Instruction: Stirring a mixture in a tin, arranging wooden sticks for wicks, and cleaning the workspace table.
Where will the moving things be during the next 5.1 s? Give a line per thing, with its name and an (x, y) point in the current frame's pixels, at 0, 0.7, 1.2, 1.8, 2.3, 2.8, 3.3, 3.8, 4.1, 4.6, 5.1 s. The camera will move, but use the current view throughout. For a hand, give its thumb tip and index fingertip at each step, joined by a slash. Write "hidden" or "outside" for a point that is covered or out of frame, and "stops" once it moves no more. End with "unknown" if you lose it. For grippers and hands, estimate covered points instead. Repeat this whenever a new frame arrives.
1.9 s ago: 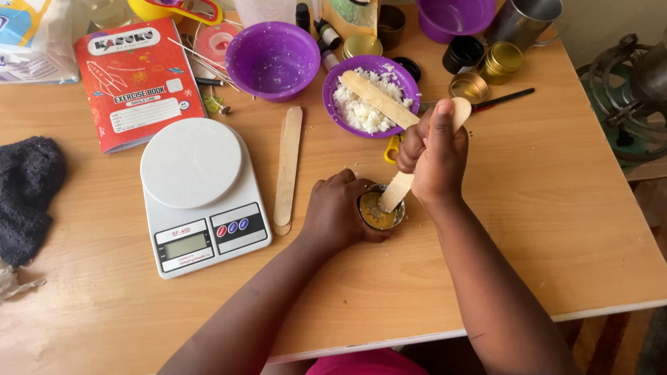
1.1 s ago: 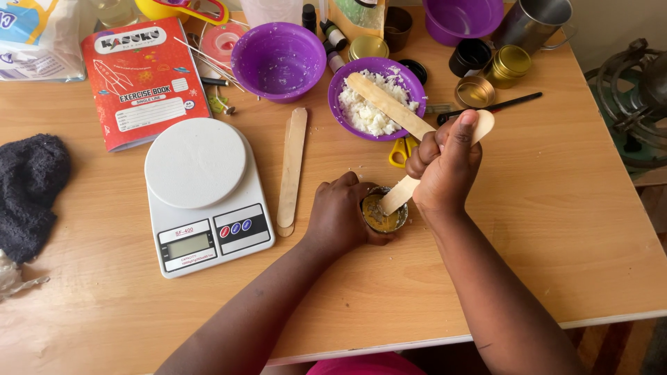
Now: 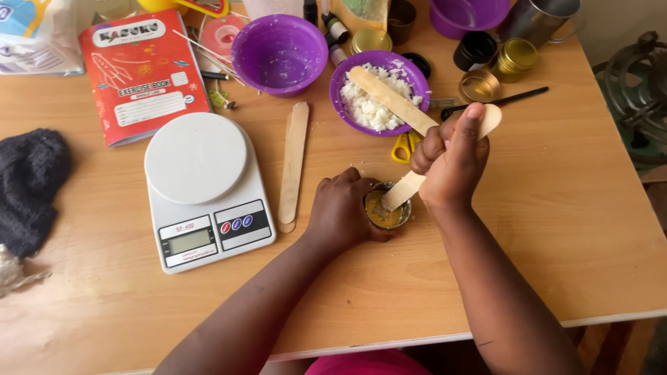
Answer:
small open gold candle tin: (387, 206) (386, 206) (387, 208) (385, 210) (385, 214) (385, 214) (385, 214) (385, 214) (384, 210) (360, 183) (326, 166)
wide wooden craft stick: (441, 158) (441, 160) (431, 165) (464, 159) (463, 154) (458, 155) (449, 160) (452, 159) (455, 162) (448, 164) (411, 197)
small whitish wick tab: hidden hidden hidden (380, 196) (385, 186) (381, 188) (353, 167) (324, 178) (324, 178) hidden hidden
left hand: (395, 233)/(377, 186) (399, 232)/(380, 187) (397, 237)/(377, 185) (396, 256)/(378, 166) (382, 197)/(382, 182) (379, 192)/(375, 190) (347, 172)/(342, 169) (349, 185)/(328, 134) (387, 244)/(380, 176) (377, 202)/(351, 160) (345, 187)/(306, 158)
right hand: (482, 109)/(454, 145) (484, 108)/(455, 143) (474, 113)/(445, 149) (547, 108)/(500, 139) (548, 104)/(507, 135) (534, 98)/(495, 131) (515, 97)/(471, 132) (525, 100)/(478, 131) (528, 109)/(477, 141) (478, 144)/(445, 166) (419, 167)/(424, 214)

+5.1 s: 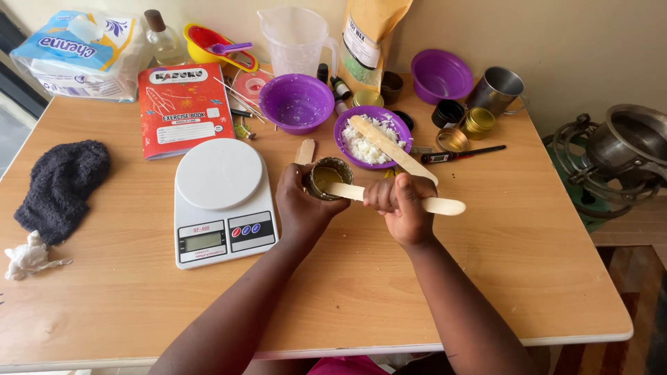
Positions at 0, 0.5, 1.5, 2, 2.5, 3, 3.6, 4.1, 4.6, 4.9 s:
small open gold candle tin: (329, 179) (328, 178) (350, 196) (345, 189) (326, 173) (329, 173) (331, 176) stops
wide wooden craft stick: (394, 198) (416, 196) (428, 183) (471, 183) (452, 175) (377, 187) (376, 191) (369, 197) (371, 197) (378, 193)
left hand: (343, 199)/(314, 173) (343, 196)/(312, 173) (364, 212)/(342, 182) (358, 205)/(333, 173) (346, 184)/(309, 156) (348, 187)/(321, 150) (346, 185)/(321, 153) stops
right hand: (400, 174)/(404, 215) (427, 171)/(427, 213) (476, 147)/(449, 173) (532, 166)/(483, 181) (510, 178)/(449, 157) (370, 179)/(363, 166) (375, 180)/(363, 171) (368, 185)/(353, 184) (370, 184)/(355, 181) (378, 181)/(365, 176)

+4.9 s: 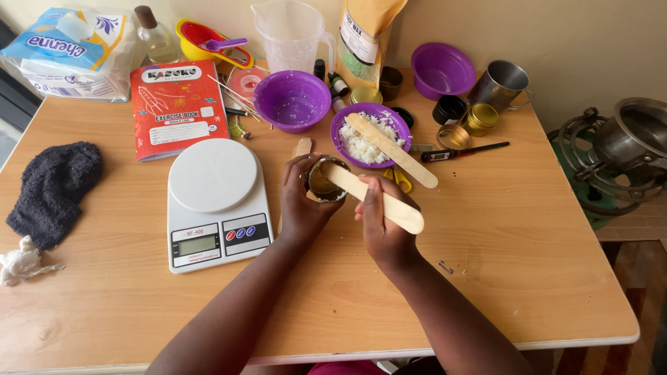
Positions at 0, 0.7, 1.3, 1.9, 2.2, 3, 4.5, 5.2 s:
wide wooden craft stick: (373, 196) (374, 199) (375, 198) (377, 198) (376, 200) (395, 183) (361, 192) (368, 179)
right hand: (373, 184)/(360, 179) (374, 186)/(359, 183) (374, 184)/(360, 178) (375, 182)/(361, 180) (378, 184)/(361, 181) (389, 172)/(373, 171) (356, 185)/(343, 179) (369, 174)/(349, 167)

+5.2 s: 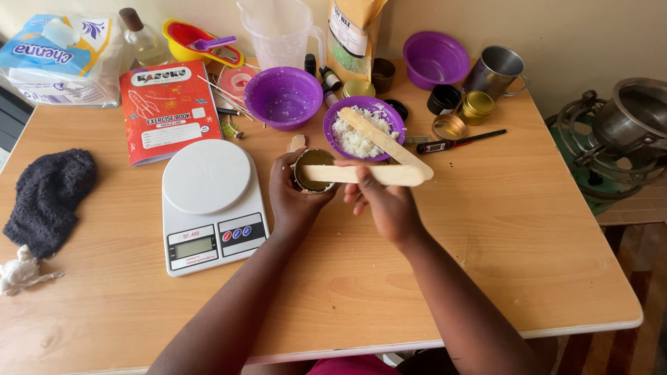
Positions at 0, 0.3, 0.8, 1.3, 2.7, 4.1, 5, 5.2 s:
small open gold candle tin: (315, 171) (321, 169) (307, 158) (299, 173) (284, 179) (289, 162) (304, 168) (305, 170)
wide wooden craft stick: (362, 174) (415, 158) (419, 154) (378, 191) (349, 200) (365, 194) (332, 214) (344, 204)
left hand: (339, 183)/(300, 154) (341, 186)/(300, 158) (292, 169)/(298, 145) (275, 157)/(302, 141) (260, 171)/(289, 152) (268, 151)/(282, 145) (279, 150)/(303, 142) (282, 153)/(305, 143)
right hand: (361, 169)/(343, 163) (417, 148)/(399, 137) (418, 148)/(409, 132) (361, 186)/(346, 168) (337, 190)/(316, 188) (354, 183)/(338, 170) (318, 197)/(313, 184) (327, 196)/(317, 185)

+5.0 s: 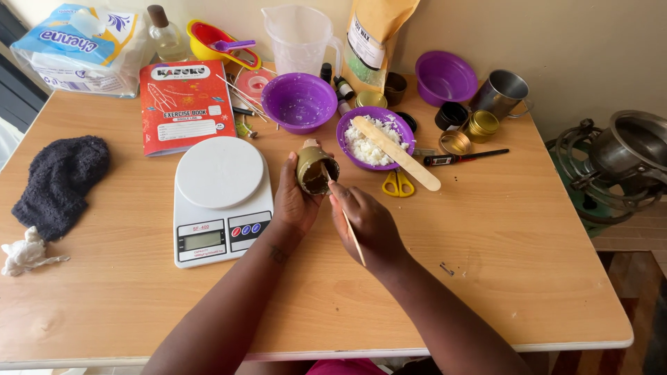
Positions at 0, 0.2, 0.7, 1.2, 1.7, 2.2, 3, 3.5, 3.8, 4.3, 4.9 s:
small open gold candle tin: (317, 171) (317, 173) (310, 169) (300, 168) (307, 168) (306, 168) (315, 164) (306, 167) (310, 178) (312, 177) (320, 182)
wide wooden craft stick: (345, 216) (357, 207) (359, 214) (355, 215) (361, 206) (367, 193) (380, 187) (390, 179) (359, 213) (376, 193) (375, 193)
left hand: (294, 151)/(317, 145) (297, 154)/(319, 146) (291, 152)/(310, 145) (278, 150)/(300, 142) (285, 148)/(301, 148) (284, 150)/(303, 145) (313, 160)/(303, 143) (281, 165)/(310, 141) (280, 154)/(328, 153) (296, 158)/(317, 148) (303, 162)/(324, 156)
right hand: (333, 198)/(328, 185) (341, 198)/(331, 187) (338, 198)/(328, 183) (346, 200)/(333, 181) (351, 194)/(334, 188) (362, 183)/(346, 178) (373, 175)/(363, 174) (383, 166)/(365, 159) (339, 197)/(327, 181) (365, 181)/(346, 178) (360, 182)/(349, 187)

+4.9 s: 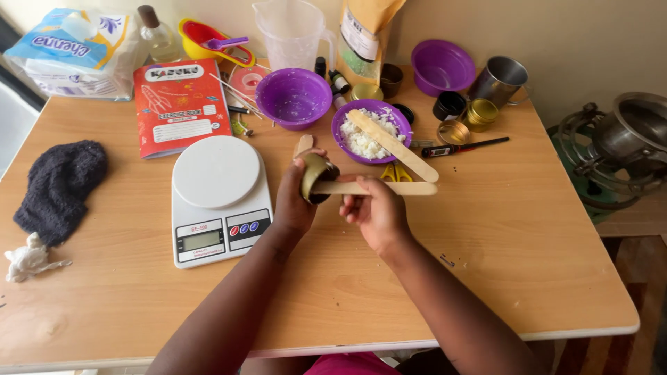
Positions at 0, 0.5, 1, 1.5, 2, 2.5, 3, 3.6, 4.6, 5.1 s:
small open gold candle tin: (318, 178) (360, 194) (359, 209) stops
wide wooden craft stick: (374, 187) (436, 166) (407, 182) (404, 176) (376, 151) (314, 149) stops
wide wooden craft stick with waxy tip: (393, 146) (393, 146) (393, 146) (393, 146) (393, 146) (396, 145) (396, 131) (380, 144) (356, 153) (368, 144)
left hand: (300, 159)/(321, 151) (368, 209)/(349, 177) (377, 198)/(362, 158) (380, 168)/(371, 170) (376, 181)/(359, 140) (301, 146)/(312, 137) (310, 145)/(319, 139) stops
right hand: (358, 177)/(348, 182) (426, 150)/(427, 140) (392, 163)/(393, 156) (384, 167)/(400, 146) (387, 170)/(396, 131) (394, 164)/(407, 140) (411, 158)/(407, 138) (399, 164)/(390, 150) (381, 179)/(370, 159) (392, 168)/(383, 150)

